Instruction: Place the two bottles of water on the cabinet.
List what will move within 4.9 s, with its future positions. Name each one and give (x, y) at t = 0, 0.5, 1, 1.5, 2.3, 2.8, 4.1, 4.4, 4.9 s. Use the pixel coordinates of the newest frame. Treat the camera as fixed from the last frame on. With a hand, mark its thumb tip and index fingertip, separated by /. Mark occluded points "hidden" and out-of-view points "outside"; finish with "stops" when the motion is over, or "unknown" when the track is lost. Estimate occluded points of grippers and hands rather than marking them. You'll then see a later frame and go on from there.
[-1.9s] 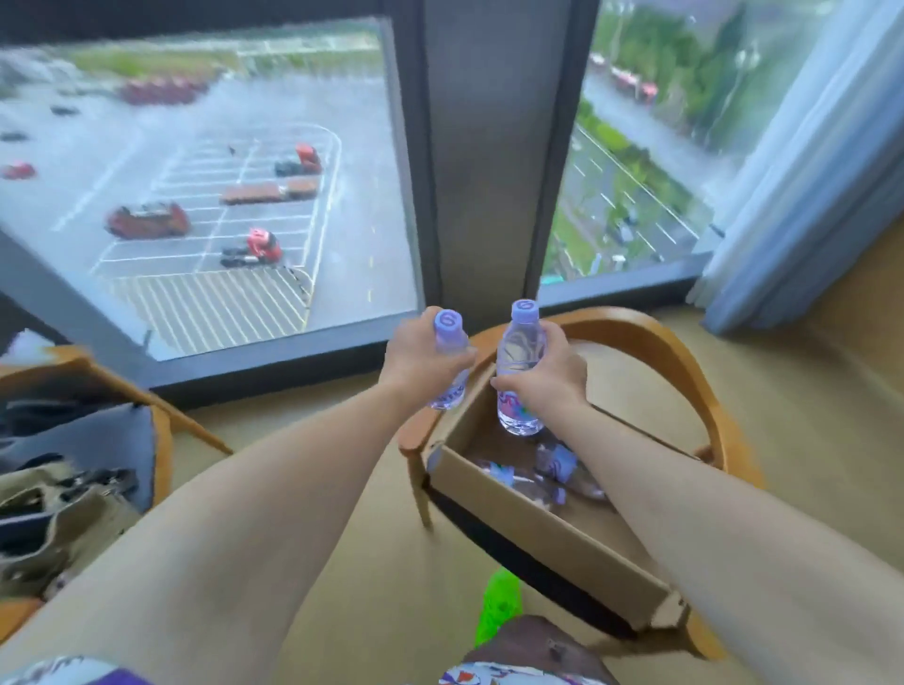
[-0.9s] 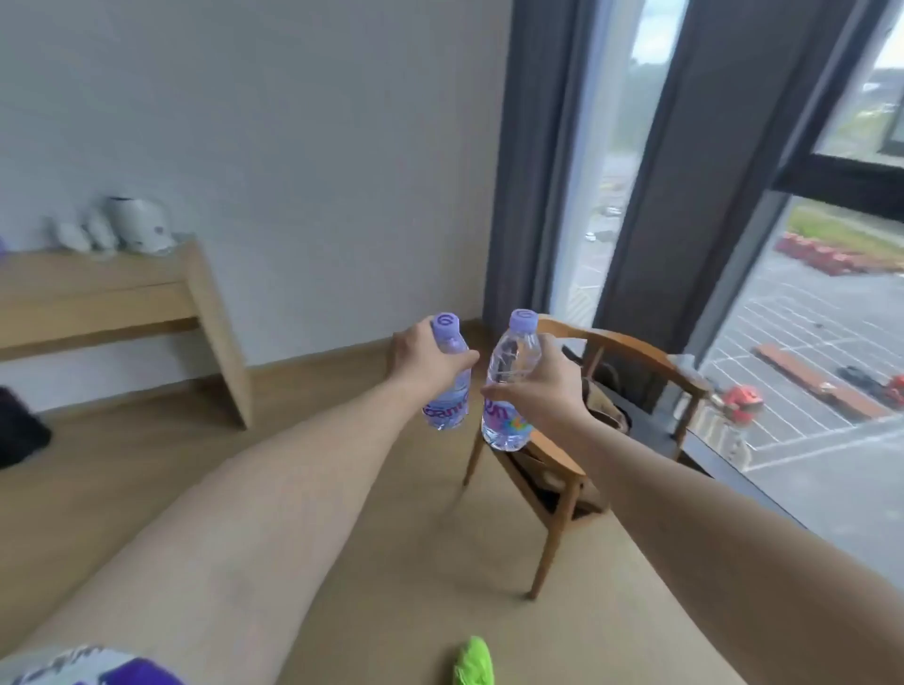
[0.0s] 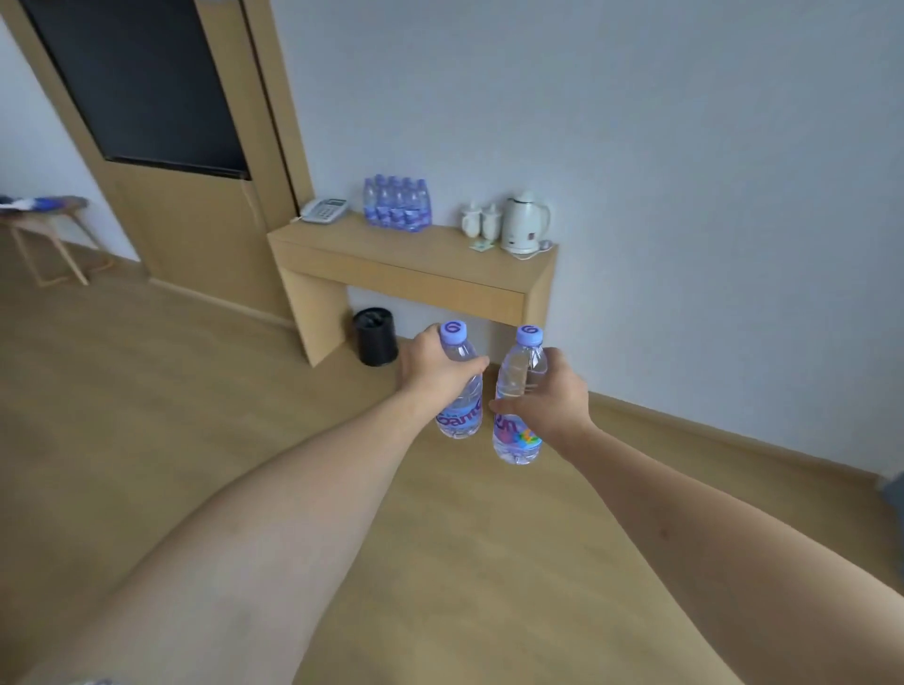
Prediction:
clear water bottle with blue cap: (458, 381) (357, 282) (333, 236) (347, 193) stops
clear water bottle with blue cap: (520, 397) (404, 296) (372, 244) (378, 202) (363, 196) stops
left hand: (490, 355)/(463, 349) (385, 274)/(371, 271) (355, 236)/(344, 234) (361, 197)/(353, 197) (359, 197)/(354, 196) (365, 191)/(357, 192) stops
right hand: (489, 404)/(525, 364) (388, 305)/(415, 278) (359, 253)/(381, 237) (369, 212)/(384, 197) (359, 208)/(378, 200) (365, 212)/(376, 201) (368, 203)/(380, 197) stops

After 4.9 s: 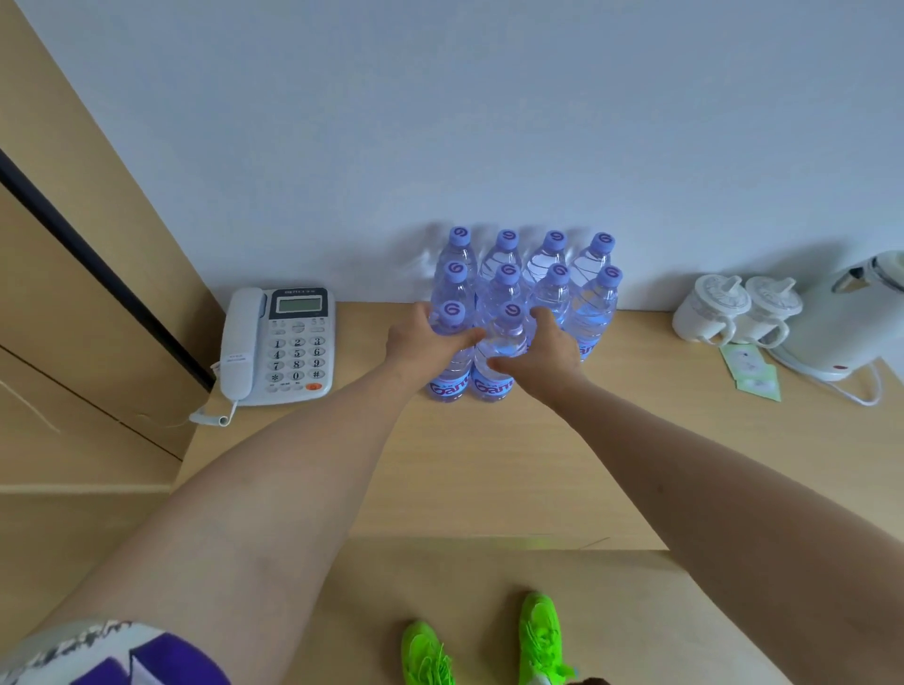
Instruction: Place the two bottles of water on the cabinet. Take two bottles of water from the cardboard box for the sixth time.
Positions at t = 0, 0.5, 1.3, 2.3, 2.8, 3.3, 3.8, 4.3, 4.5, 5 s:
clear water bottle with blue cap: (451, 353) (436, 340) stops
clear water bottle with blue cap: (500, 353) (485, 337) stops
left hand: (484, 329)/(443, 316) (678, 348)/(642, 276) outside unknown
right hand: (491, 359)/(527, 320) (671, 389)/(718, 327) outside unknown

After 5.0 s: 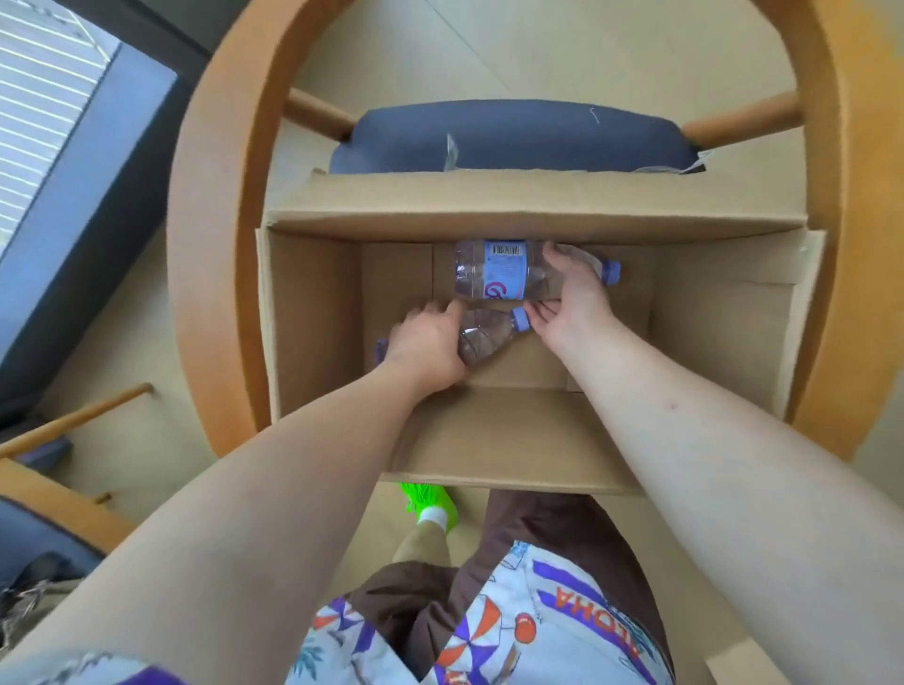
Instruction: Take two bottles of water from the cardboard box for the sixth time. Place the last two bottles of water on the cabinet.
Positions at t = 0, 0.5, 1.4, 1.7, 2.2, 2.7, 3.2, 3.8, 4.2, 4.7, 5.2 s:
clear water bottle with blue cap: (455, 342) (438, 340) outside outside outside outside outside outside outside outside outside
clear water bottle with blue cap: (531, 271) (564, 287) outside outside outside outside outside outside outside outside outside
left hand: (458, 369)/(457, 315) (444, 379)/(428, 329) outside outside outside outside outside outside outside outside outside
right hand: (537, 241)/(538, 261) (535, 268)/(575, 269) outside outside outside outside outside outside outside outside outside

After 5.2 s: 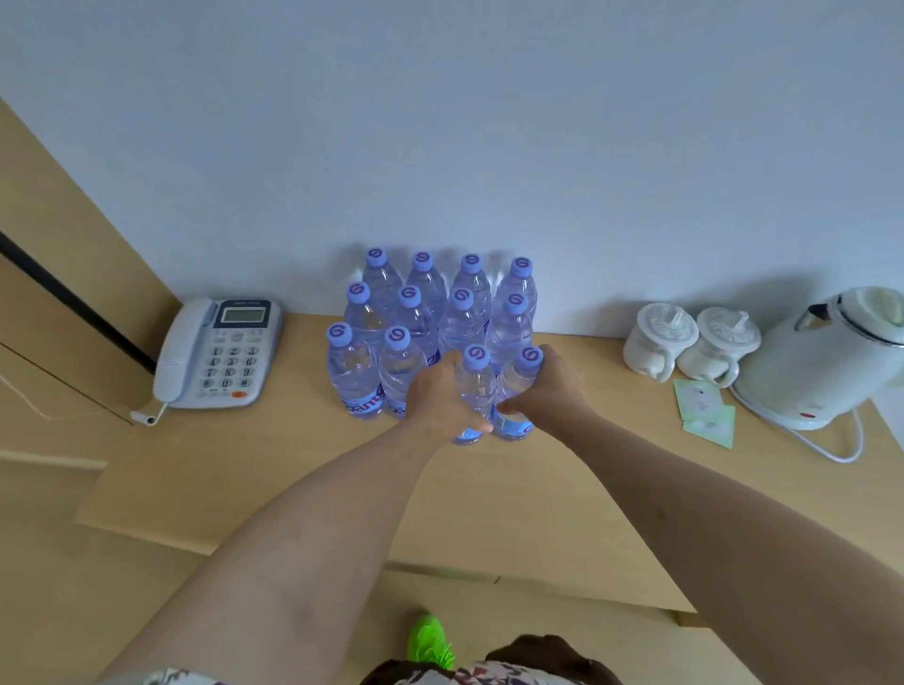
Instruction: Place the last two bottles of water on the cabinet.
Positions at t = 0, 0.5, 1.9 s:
clear water bottle with blue cap: (473, 395) (469, 403) (454, 383)
clear water bottle with blue cap: (517, 393) (519, 391) (502, 383)
left hand: (496, 430)/(462, 370) (498, 406)/(457, 382) (448, 373)/(462, 343)
right hand: (498, 407)/(521, 367) (503, 377)/(518, 338) (489, 363)/(507, 338)

